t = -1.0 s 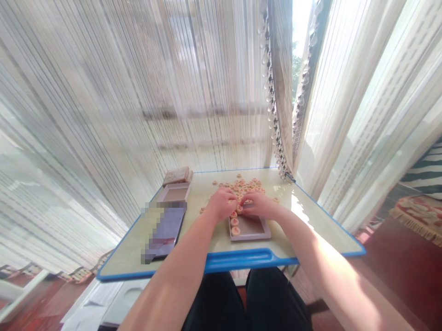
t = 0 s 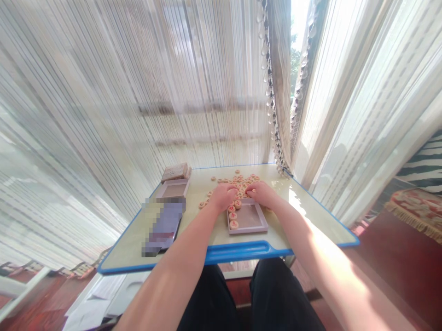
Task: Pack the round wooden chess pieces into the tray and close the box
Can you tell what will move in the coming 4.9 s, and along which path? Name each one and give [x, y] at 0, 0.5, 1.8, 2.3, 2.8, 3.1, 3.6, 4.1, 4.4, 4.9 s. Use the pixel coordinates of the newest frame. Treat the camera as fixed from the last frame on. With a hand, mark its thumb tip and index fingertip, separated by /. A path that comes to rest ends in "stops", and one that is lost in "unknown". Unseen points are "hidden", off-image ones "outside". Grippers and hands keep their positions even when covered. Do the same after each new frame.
round wooden chess piece: hidden hidden [240, 190] [239, 190] [242, 194] [242, 215] [241, 214] stops
left hand: [236, 191]/[240, 194] [233, 185]/[235, 192] [238, 192]/[240, 188] [239, 192]/[239, 187] [233, 193]/[238, 187] [232, 196]/[236, 193] [227, 194]/[234, 187] [228, 194]/[234, 191] stops
right hand: [249, 193]/[246, 196] [248, 195]/[248, 196] [242, 194]/[238, 190] [242, 192]/[240, 189] [244, 198]/[242, 193] [245, 218]/[242, 213] [244, 216]/[246, 215] [242, 213]/[241, 213] stops

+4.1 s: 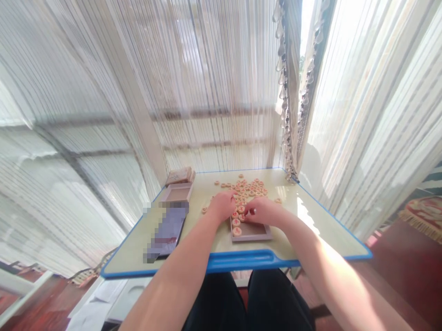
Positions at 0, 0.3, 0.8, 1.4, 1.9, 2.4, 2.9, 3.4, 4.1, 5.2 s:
right hand: [246, 218]/[245, 218] [245, 218]/[245, 217] [247, 216]/[245, 216] [246, 211]/[243, 211] [245, 209]/[243, 208] [247, 216]/[244, 214] [249, 209]/[246, 204] [256, 193]/[254, 199] [261, 197]/[258, 200] [257, 196]/[253, 197]

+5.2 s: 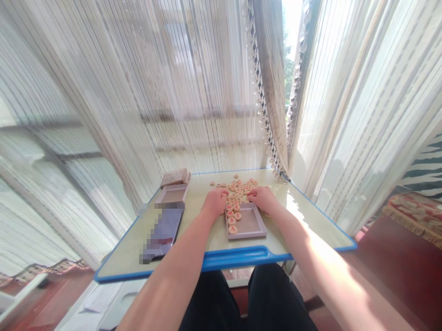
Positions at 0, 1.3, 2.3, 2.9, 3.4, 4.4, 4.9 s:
round wooden chess piece: hidden hidden hidden hidden [242, 190] [240, 196] [236, 212]
left hand: [222, 196]/[228, 195] [219, 202]/[227, 199] [222, 199]/[229, 198] [236, 198]/[237, 194] [239, 198]/[240, 192] [240, 198]/[238, 197] [230, 203]/[236, 202]
right hand: [251, 196]/[247, 197] [261, 191]/[254, 188] [252, 198]/[257, 198] [244, 198]/[242, 194] [244, 193]/[244, 191] [243, 199]/[239, 193] [241, 217]/[238, 211]

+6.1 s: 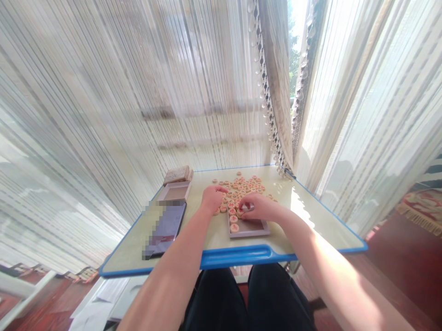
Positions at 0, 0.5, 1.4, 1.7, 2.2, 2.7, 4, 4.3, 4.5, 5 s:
left hand: [219, 197]/[227, 193] [220, 197]/[227, 193] [221, 195]/[224, 192] [222, 195]/[224, 194] [223, 193]/[224, 193] [223, 194]/[225, 193] [224, 189]/[228, 187] [205, 194]/[209, 186] [205, 195]/[210, 188] [218, 209]/[218, 205]
right hand: [243, 217]/[240, 211] [241, 213]/[245, 211] [261, 191]/[265, 190] [260, 193]/[261, 192] [259, 195]/[259, 194] [260, 196]/[261, 198] [253, 191]/[254, 191] unknown

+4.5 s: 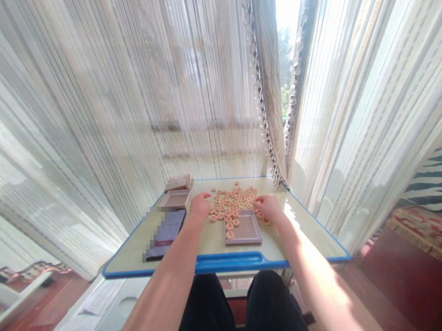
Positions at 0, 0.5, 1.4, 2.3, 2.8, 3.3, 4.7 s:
round wooden chess piece: [213, 219] [215, 216] [231, 209] [234, 208] [236, 220] stops
left hand: [205, 203]/[210, 197] [217, 218]/[217, 213] [231, 213]/[230, 206] [231, 214]/[234, 205] [228, 218]/[236, 220] [230, 221]/[238, 223] [222, 215]/[223, 210]
right hand: [254, 203]/[254, 204] [255, 206]/[255, 206] [236, 213]/[234, 209] [238, 211]/[236, 208] [240, 223]/[239, 221] [238, 223]/[238, 222] [240, 210]/[240, 210]

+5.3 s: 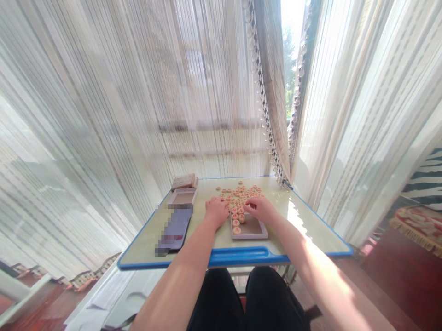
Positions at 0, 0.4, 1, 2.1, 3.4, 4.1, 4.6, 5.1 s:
round wooden chess piece: hidden hidden hidden [246, 210] [244, 226] stops
left hand: [226, 207]/[230, 206] [228, 207]/[231, 208] [229, 202]/[231, 199] [232, 201]/[237, 198] [232, 213]/[235, 213] [234, 214]/[236, 217] [234, 215]/[237, 217] [226, 214]/[231, 214]
right hand: [245, 207]/[246, 210] [246, 206]/[247, 210] [245, 207]/[248, 211] [247, 213]/[246, 210] [245, 227]/[248, 228] stops

